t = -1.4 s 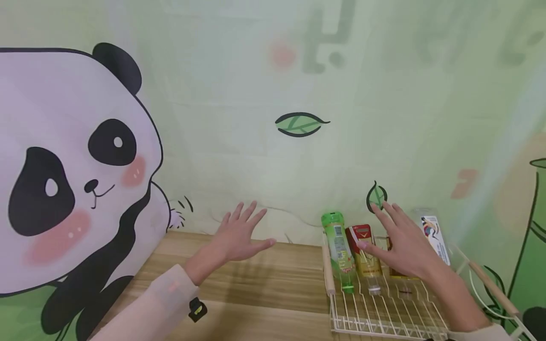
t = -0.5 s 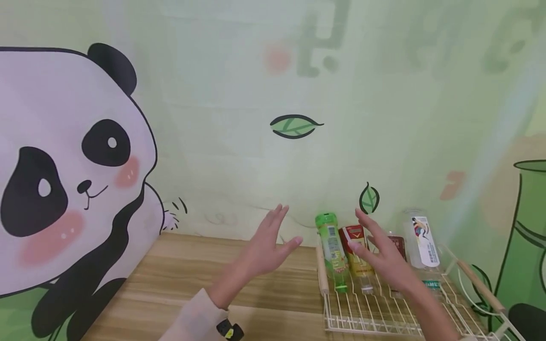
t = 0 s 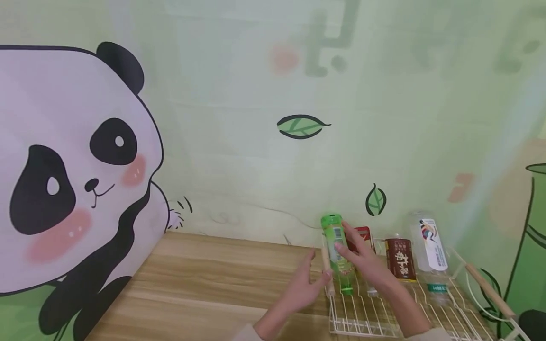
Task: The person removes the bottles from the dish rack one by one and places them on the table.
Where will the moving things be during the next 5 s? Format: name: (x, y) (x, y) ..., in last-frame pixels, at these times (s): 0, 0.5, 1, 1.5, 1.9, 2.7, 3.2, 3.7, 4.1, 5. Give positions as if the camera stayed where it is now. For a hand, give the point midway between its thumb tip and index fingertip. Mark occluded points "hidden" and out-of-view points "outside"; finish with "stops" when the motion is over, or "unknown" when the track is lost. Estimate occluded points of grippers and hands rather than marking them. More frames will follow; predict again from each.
green tea bottle: (339, 253) (338, 252) (337, 252) (340, 254) (339, 260) (341, 257) (336, 244) (321, 251) (314, 254) (312, 255)
left hand: (316, 250) (323, 256) (322, 258) (323, 258) (322, 258) (321, 259) (307, 228) (318, 239) (311, 247) (307, 251)
right hand: (332, 226) (328, 231) (327, 234) (334, 248) (332, 254) (332, 255) (332, 245) (322, 248) (317, 251) (312, 252)

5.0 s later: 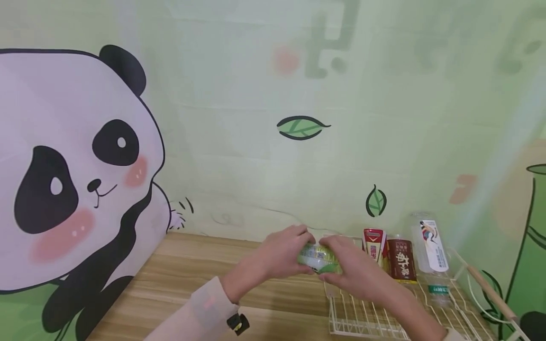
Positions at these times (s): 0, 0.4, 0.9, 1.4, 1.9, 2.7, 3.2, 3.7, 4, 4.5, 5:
green tea bottle: (311, 256) (292, 253) (266, 227) (223, 213) (195, 225) (185, 234) stops
amber bottle with red label: (375, 250) (375, 250) (375, 250) (375, 250) (375, 250) (364, 255) (364, 255) (354, 256) (350, 260) (361, 253) (358, 237)
left hand: (307, 252) (289, 249) (260, 226) (222, 213) (195, 222) (190, 231) (191, 232) (190, 233) (190, 233) (182, 213) (232, 204)
right hand: (312, 253) (317, 250) (349, 232) (367, 225) (367, 228) (365, 234) (365, 235) (355, 247) (350, 257) (356, 249) (352, 235)

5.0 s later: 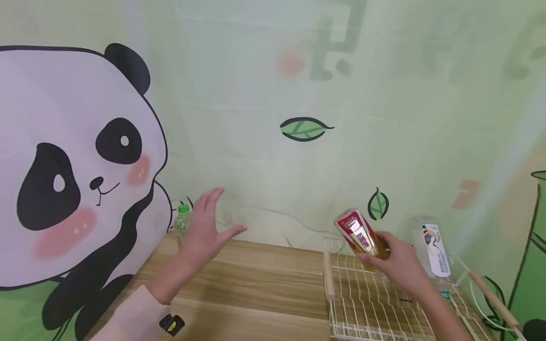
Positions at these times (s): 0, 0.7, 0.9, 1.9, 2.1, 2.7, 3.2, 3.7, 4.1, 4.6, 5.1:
amber bottle with red label: (365, 241) (328, 244) (322, 249) (308, 258) (306, 258) (294, 251) (265, 233) (228, 212) (217, 217) (213, 232) (213, 244)
left hand: (234, 205) (299, 233) (304, 236) (300, 250) (299, 253) (282, 243) (260, 228) (232, 212) (220, 215) (215, 229) (216, 239)
right hand: (354, 238) (326, 242) (319, 245) (304, 252) (303, 253) (314, 242) (352, 225) (379, 227) (387, 231) (386, 237) (387, 242)

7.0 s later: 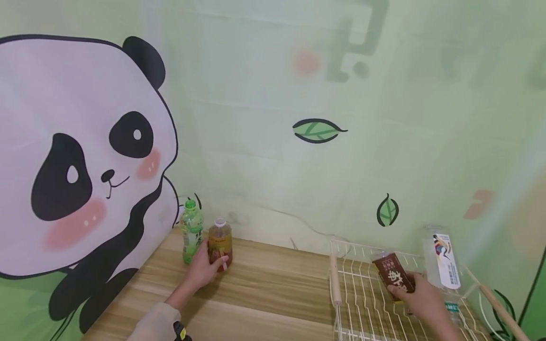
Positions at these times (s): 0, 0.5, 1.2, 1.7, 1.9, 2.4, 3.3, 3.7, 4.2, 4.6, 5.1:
amber bottle with red label: (220, 245) (223, 247) (227, 248) (235, 245) stops
clear bottle with dark brown label: (396, 278) (399, 278) (401, 271) (394, 258) (387, 253) (355, 250) (346, 258) (340, 262) (338, 262) (322, 256) (283, 237)
left hand: (220, 241) (220, 240) (221, 225) (237, 216) (257, 215) (308, 230) (330, 249) (326, 252) (323, 252) (311, 245) (281, 233)
right hand: (384, 271) (383, 275) (387, 268) (379, 253) (372, 249) (349, 244) (332, 251) (327, 252) (326, 251) (354, 239) (386, 242)

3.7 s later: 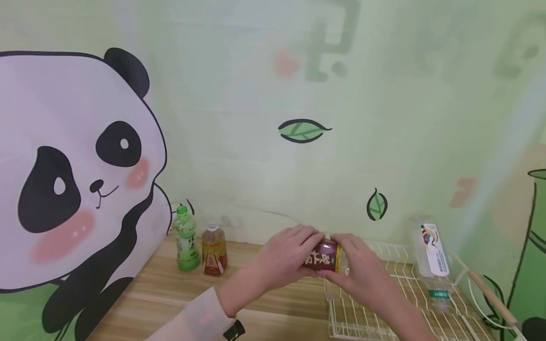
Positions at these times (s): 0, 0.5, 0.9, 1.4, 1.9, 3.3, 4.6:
clear bottle with dark brown label: (324, 256) (321, 256) (308, 249) (272, 232) (243, 230) (234, 258) (232, 261)
left hand: (316, 248) (314, 249) (302, 243) (272, 232) (243, 228) (233, 251) (232, 254)
right hand: (317, 249) (316, 247) (342, 234) (373, 235) (404, 228) (410, 251) (414, 248)

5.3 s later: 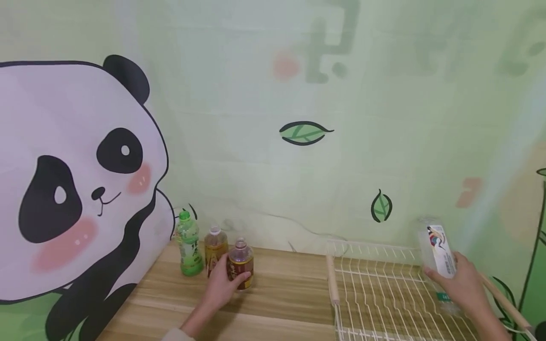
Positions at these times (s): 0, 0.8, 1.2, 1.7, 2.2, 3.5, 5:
clear water bottle with white label: (438, 261) (438, 263) (437, 260) (415, 240) (378, 236) (323, 260) (298, 233)
left hand: (241, 255) (243, 255) (246, 266) (257, 247) (304, 235) (322, 254) (292, 233)
right hand: (422, 252) (422, 265) (423, 261) (407, 244) (372, 238) (330, 255) (352, 281)

